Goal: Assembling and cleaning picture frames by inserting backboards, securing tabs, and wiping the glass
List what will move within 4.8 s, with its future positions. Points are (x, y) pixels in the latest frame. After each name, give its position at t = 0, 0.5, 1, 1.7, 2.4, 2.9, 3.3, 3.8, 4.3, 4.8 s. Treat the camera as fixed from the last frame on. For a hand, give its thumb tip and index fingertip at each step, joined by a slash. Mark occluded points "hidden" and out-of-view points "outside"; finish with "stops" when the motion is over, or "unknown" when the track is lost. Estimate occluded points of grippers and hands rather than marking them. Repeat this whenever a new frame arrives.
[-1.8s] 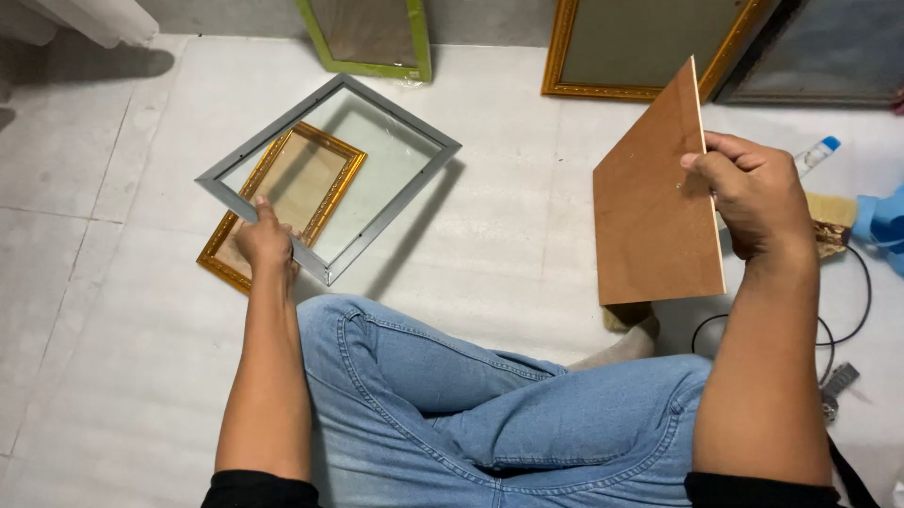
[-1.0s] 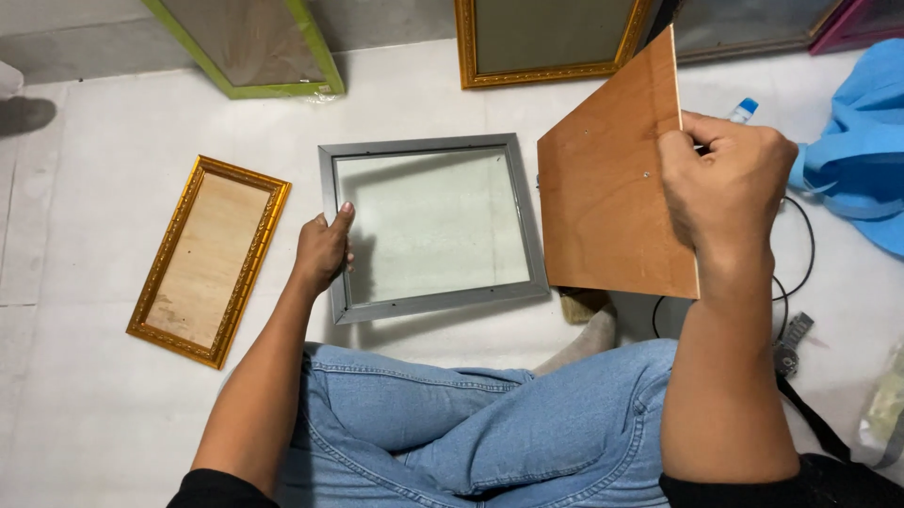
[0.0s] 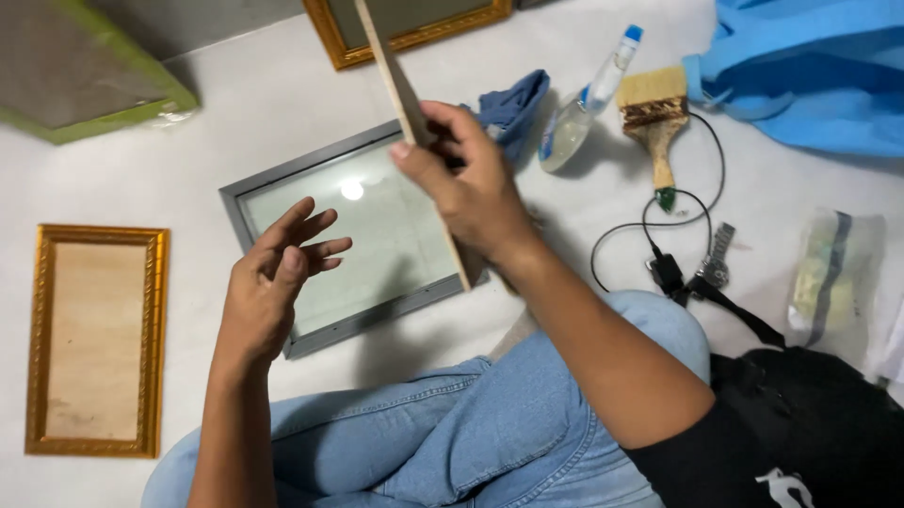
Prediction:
plywood backboard with metal hangers: (417, 141) (379, 213) (318, 187) (311, 184) (357, 219) (376, 232) (373, 235) (374, 243) stops
left hand: (300, 251)/(310, 205) (298, 256)/(302, 237) (141, 284)/(141, 270) (211, 243)/(199, 222) (262, 258)/(268, 258) (293, 266)/(292, 276) (298, 285)/(300, 283) (299, 281)/(281, 278) (299, 267)/(276, 279) (306, 264)/(277, 274)
right hand: (400, 159)/(412, 108) (435, 177)/(437, 131) (444, 151)/(447, 155) (430, 166)/(436, 117) (449, 192)/(466, 178) (461, 202)/(475, 192) (452, 214)/(468, 203) (455, 227)/(467, 208) (451, 230)/(451, 197) (449, 244)/(445, 203)

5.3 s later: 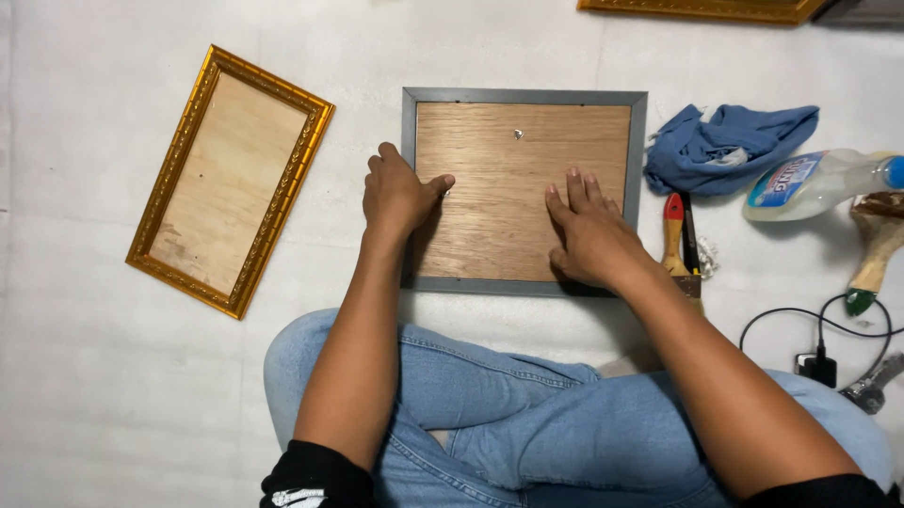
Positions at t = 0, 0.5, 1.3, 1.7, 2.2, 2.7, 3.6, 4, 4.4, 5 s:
plywood backboard with metal hangers: (521, 192) (519, 173) stops
paintbrush with red-tipped handle: (678, 262) (678, 262) (678, 262) (678, 262) (662, 260) (640, 244) (608, 312) (607, 313) (591, 308) (543, 275)
left hand: (451, 183)/(398, 163) (454, 197)/(401, 163) (531, 243)/(514, 153) (529, 239)/(508, 149) (538, 247)/(511, 146) (541, 243)/(521, 151) (544, 243)/(524, 143) (543, 242)/(525, 144) (543, 243)/(525, 143) (491, 190)/(454, 123)
right hand: (556, 254)/(552, 190) (558, 271)/(547, 182) (626, 198)/(629, 181) (671, 215)/(691, 209) (670, 213)/(701, 214) (665, 162)/(661, 163) (584, 281)/(592, 272) (582, 279)/(591, 268) (573, 278)/(585, 279) (577, 212)/(584, 214)

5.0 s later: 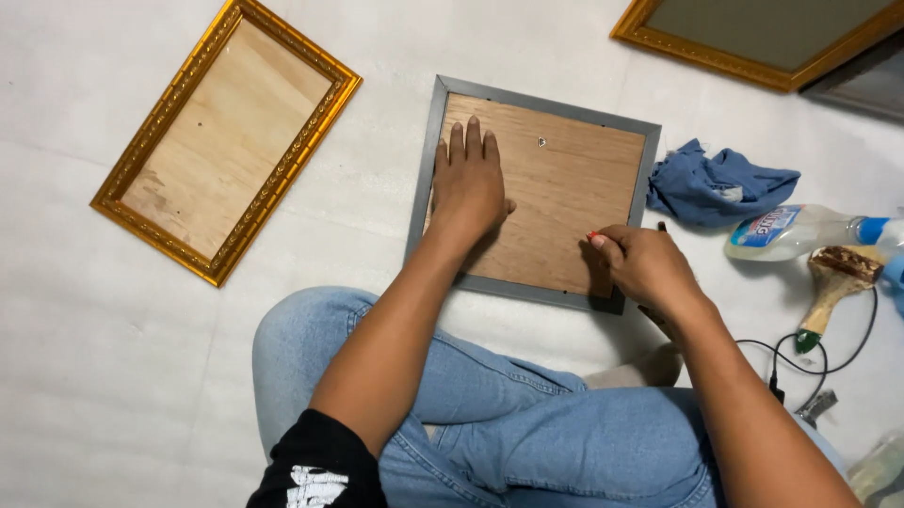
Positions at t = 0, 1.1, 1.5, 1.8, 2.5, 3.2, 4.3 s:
paintbrush with red-tipped handle: (643, 289) (568, 78) (561, 98) (569, 124) (667, 274) (683, 279) (674, 294)
left hand: (510, 207)/(486, 136) (510, 203)/(506, 159) (514, 204)/(497, 163) (516, 206)/(500, 171) (455, 154)/(422, 144) (436, 167)/(415, 176) (544, 252)/(552, 169)
right hand: (600, 240)/(597, 243) (497, 84)/(492, 83) (492, 96)/(490, 84) (498, 106)/(482, 84) (644, 214)/(647, 207) (637, 232)/(650, 233) (649, 239)/(650, 240)

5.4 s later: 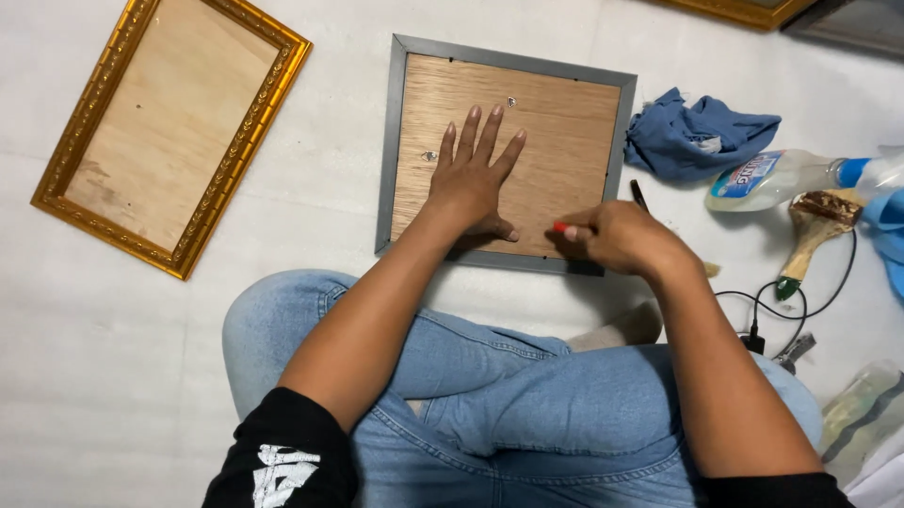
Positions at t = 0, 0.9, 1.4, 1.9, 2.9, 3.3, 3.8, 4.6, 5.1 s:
paintbrush with red-tipped handle: (643, 251) (529, 263) (532, 257) (544, 209) (485, 124) (518, 123) (690, 79) (691, 87) (687, 233)
left hand: (517, 236)/(518, 133) (407, 182)/(392, 178) (409, 174)/(389, 153) (405, 180)/(384, 157) (389, 167)/(387, 151) (410, 173)/(390, 150) (518, 195)/(509, 112) (512, 192)/(508, 125) (494, 139)/(472, 107)
right hand: (570, 235)/(565, 235) (462, 255)/(464, 252) (458, 250)/(466, 246) (496, 171)/(500, 166) (426, 148)/(438, 147) (459, 142)/(462, 127) (603, 81)/(603, 69) (604, 90)/(602, 76) (617, 201)/(619, 196)

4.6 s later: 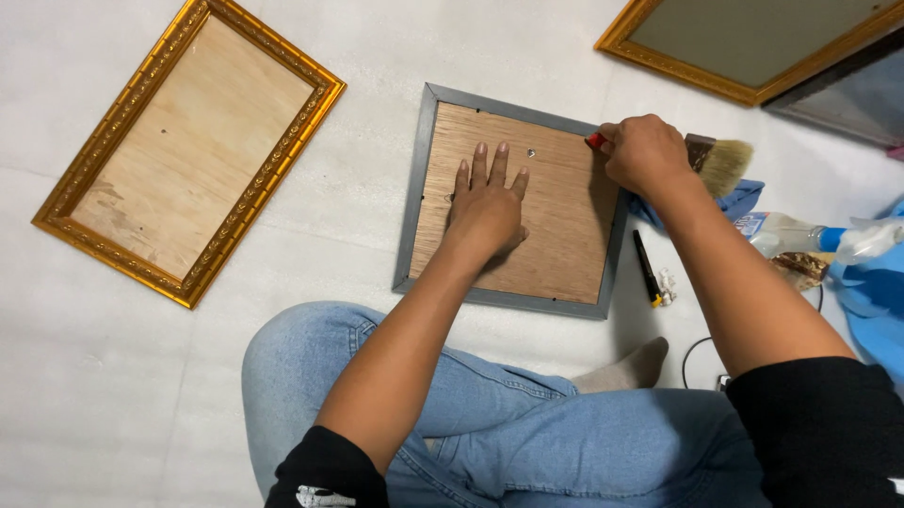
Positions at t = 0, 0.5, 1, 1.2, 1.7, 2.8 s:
grey picture frame with glass: (516, 203) (516, 203) (516, 203) (528, 210) (542, 185) (191, 132)
plywood backboard with metal hangers: (516, 203) (516, 203) (516, 203) (528, 210) (542, 185) (191, 132)
paintbrush with red-tipped handle: (688, 155) (685, 277) (677, 285) (681, 286) (663, 283) (685, 296)
left hand: (522, 234)/(521, 172) (510, 184)/(490, 154) (439, 160)/(416, 173) (447, 161)/(416, 184) (438, 120)/(407, 121) (118, 146)/(20, 205)
right hand: (608, 149)/(605, 137) (618, 249)/(617, 245) (610, 240)/(630, 228) (606, 237)/(629, 238) (633, 205)/(661, 190) (291, 84)/(316, 48)

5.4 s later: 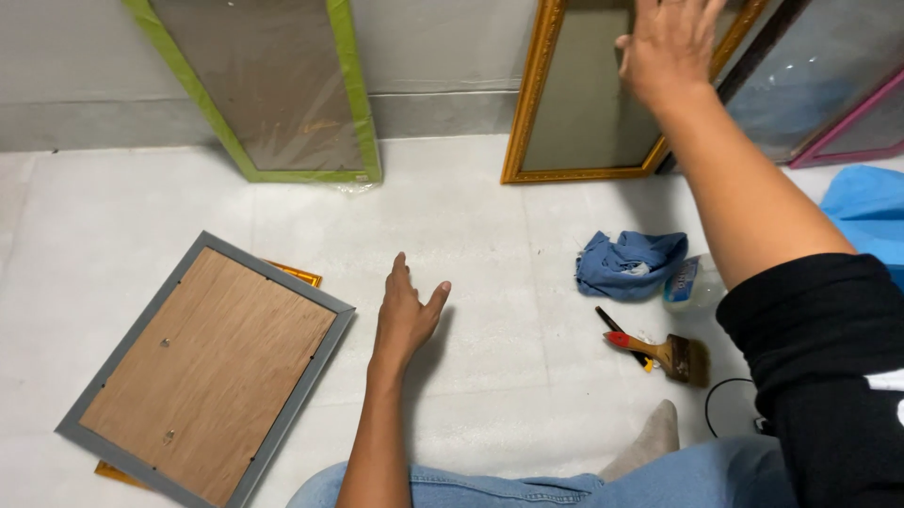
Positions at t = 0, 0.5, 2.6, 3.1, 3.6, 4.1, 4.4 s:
lime green plastic-wrapped picture frame: (268, 73) (268, 73) (253, 127) (452, 194) (475, 283) (471, 266) (494, 289)
left hand: (447, 285)/(400, 259) (444, 286)/(399, 260) (376, 254)/(334, 248) (322, 245)/(337, 249) (354, 249)/(366, 262) (301, 259)/(348, 240) (248, 296)/(345, 220)

